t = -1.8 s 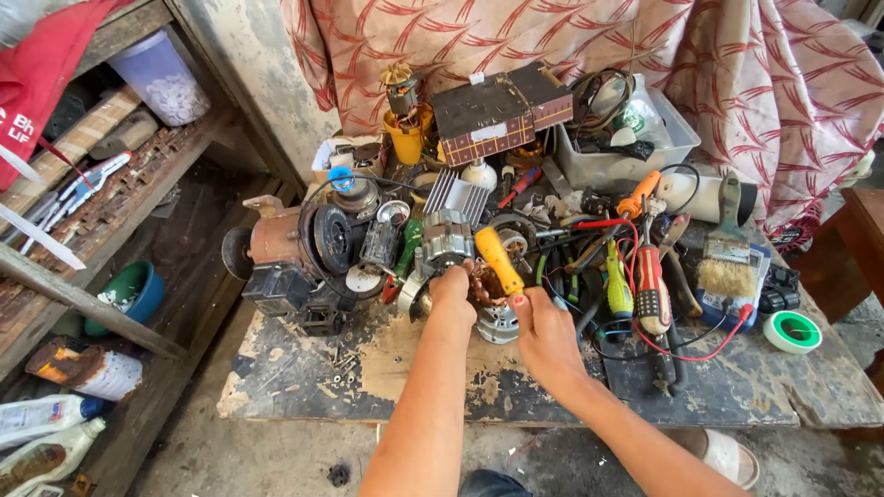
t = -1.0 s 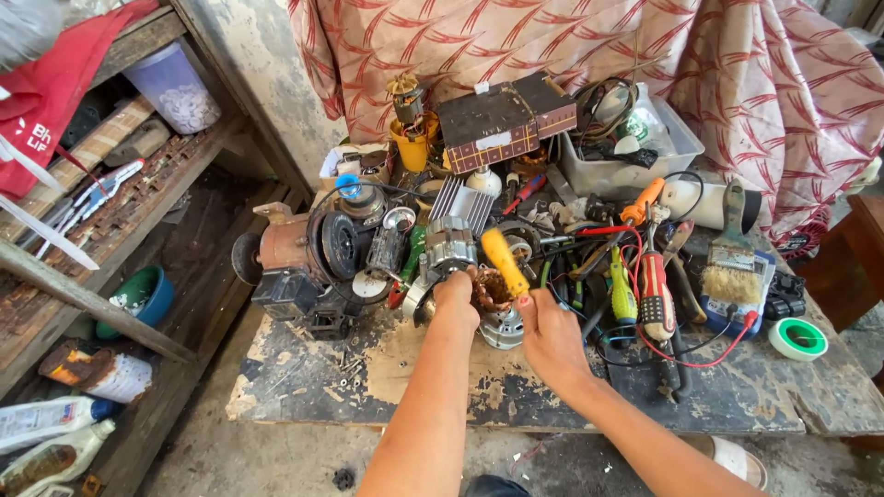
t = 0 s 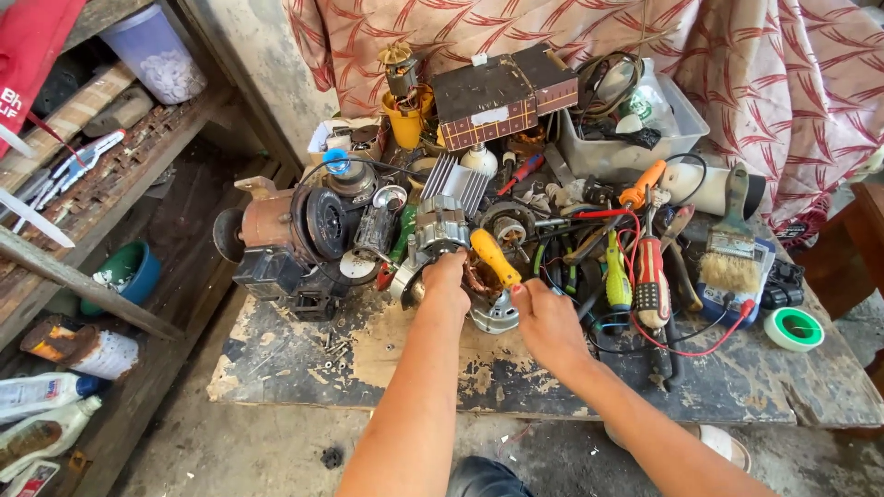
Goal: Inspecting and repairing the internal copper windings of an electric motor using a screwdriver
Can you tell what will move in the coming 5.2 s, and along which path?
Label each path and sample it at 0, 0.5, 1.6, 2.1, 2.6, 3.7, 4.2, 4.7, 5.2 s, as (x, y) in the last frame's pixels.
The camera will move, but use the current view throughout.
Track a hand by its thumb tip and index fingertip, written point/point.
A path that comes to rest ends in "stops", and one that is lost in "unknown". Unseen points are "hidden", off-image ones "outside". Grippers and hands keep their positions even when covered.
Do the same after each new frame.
left hand: (479, 241)/(459, 268) (474, 241)/(457, 263) (465, 243)/(456, 267) (459, 251)/(456, 268) (460, 252)/(452, 271) (468, 247)/(458, 273) (469, 247)/(453, 270) (459, 253)/(456, 272) (458, 255)/(458, 272)

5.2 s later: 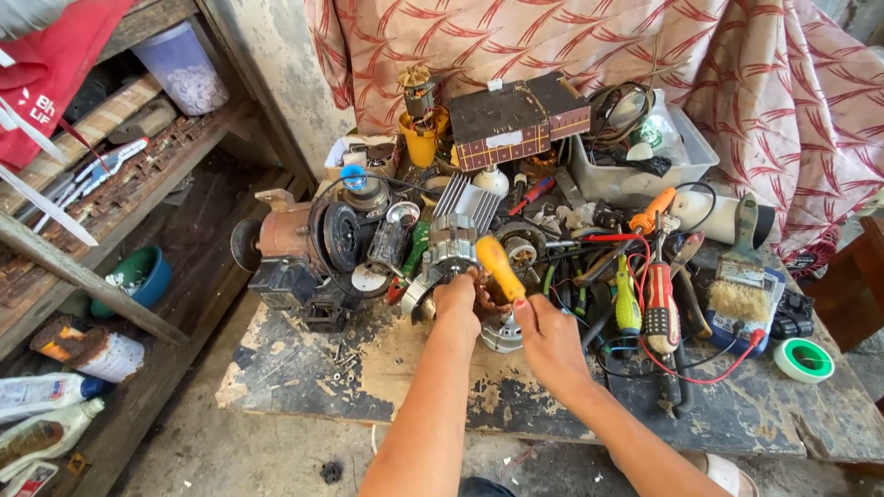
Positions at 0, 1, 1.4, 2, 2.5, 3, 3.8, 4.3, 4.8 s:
yellow-handled screwdriver: (507, 279) (523, 272) (508, 290) (508, 290) (517, 279) (507, 290) (518, 300) (524, 290) (511, 305)
right hand: (519, 304)/(519, 325) (533, 302)/(525, 324) (519, 314)/(518, 337) (519, 315)/(518, 339) (528, 307)/(528, 337) (520, 310)/(527, 341) (527, 329)/(521, 356) (532, 321)/(531, 352) (524, 331)/(525, 364)

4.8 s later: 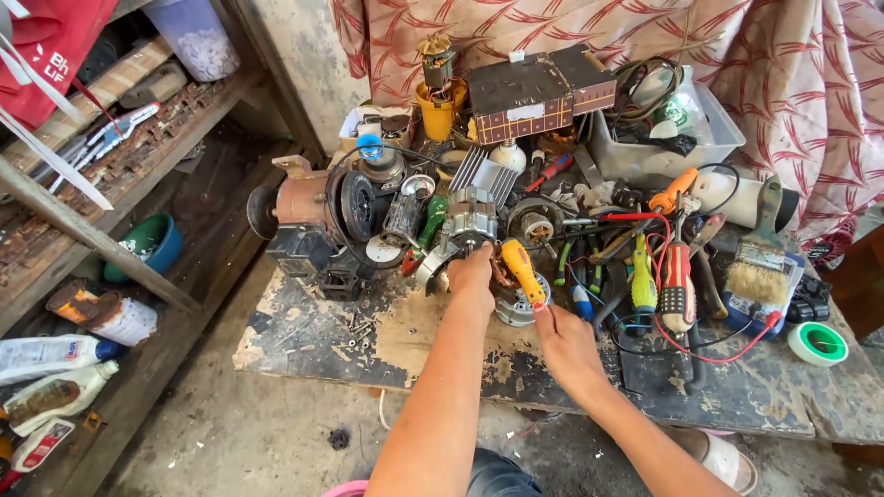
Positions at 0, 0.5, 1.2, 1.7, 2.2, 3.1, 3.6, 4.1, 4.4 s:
yellow-handled screwdriver: (528, 280) (549, 266) (543, 270) (536, 263) (528, 278) hidden hidden hidden (560, 308)
right hand: (540, 306)/(539, 338) (557, 294)/(553, 330) (550, 299)/(547, 330) (546, 290)/(543, 322) (538, 303)/(536, 334) unknown

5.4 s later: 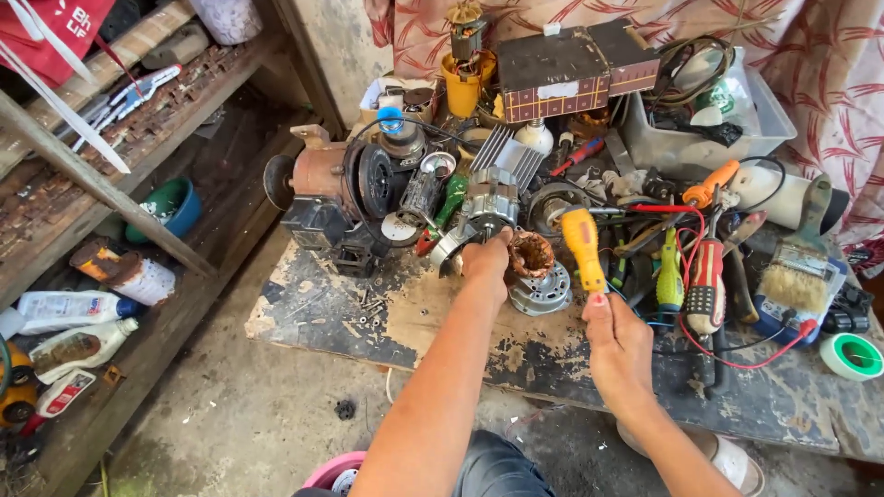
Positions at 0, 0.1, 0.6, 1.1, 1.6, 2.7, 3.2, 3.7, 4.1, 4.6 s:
yellow-handled screwdriver: (588, 264) (577, 277) (572, 277) (557, 280) (579, 267) (579, 271) (582, 275) (565, 284) (565, 281) (634, 237)
left hand: (508, 234)/(498, 253) (509, 233)/(501, 252) (507, 234)/(495, 250) (508, 232)/(497, 253) (508, 231)/(502, 254) (510, 231)/(505, 255) (511, 230)/(505, 253) (513, 230)/(510, 253) (527, 231)/(515, 247) (527, 228)/(495, 251)
right hand: (596, 303)/(583, 332) (581, 310)/(572, 337) (588, 307)/(581, 335) (574, 307)/(575, 343) (589, 301)/(587, 336) (583, 304)/(579, 332) (592, 304)/(596, 342) (567, 318)/(577, 348) (553, 316)/(573, 333) (608, 248)/(623, 228)

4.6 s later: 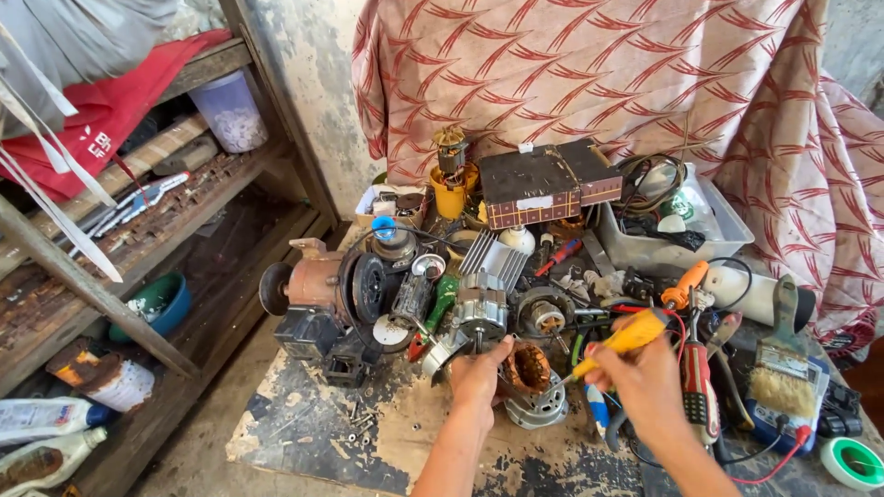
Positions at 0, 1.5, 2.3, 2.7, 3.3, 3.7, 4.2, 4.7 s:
yellow-handled screwdriver: (617, 344) (618, 392) (608, 401) (606, 410) (600, 406) (594, 412) (603, 402) (595, 404)
right hand: (594, 355)/(606, 334) (591, 392)/(598, 390) (584, 400)/(592, 393) (576, 408)/(584, 403) (575, 403)/(583, 397) (569, 405)/(576, 402) (575, 399)/(582, 394) (568, 401)/(576, 394)

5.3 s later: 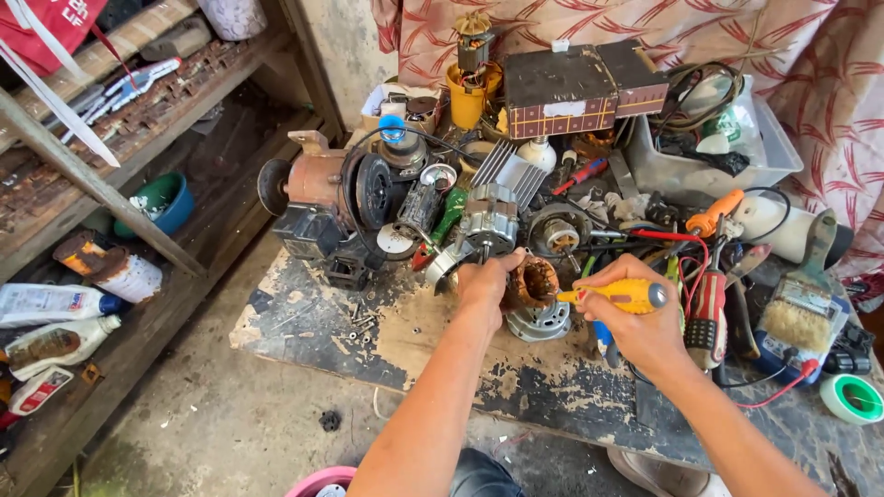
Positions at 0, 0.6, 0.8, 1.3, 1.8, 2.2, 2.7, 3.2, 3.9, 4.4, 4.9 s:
yellow-handled screwdriver: (609, 295) (613, 306) (616, 296) (623, 297) (621, 312) (600, 326) (620, 353) (606, 357) (617, 355) (616, 361) (616, 353)
right hand: (584, 293)/(590, 287) (586, 302)/(593, 299) (588, 296)/(594, 292) (595, 294)/(597, 292) (589, 307)/(599, 299) (572, 319)/(581, 307) (587, 336)/(597, 333) (577, 342)/(585, 340) (589, 341)/(599, 341) (583, 338)/(592, 342) (586, 326)/(594, 329)

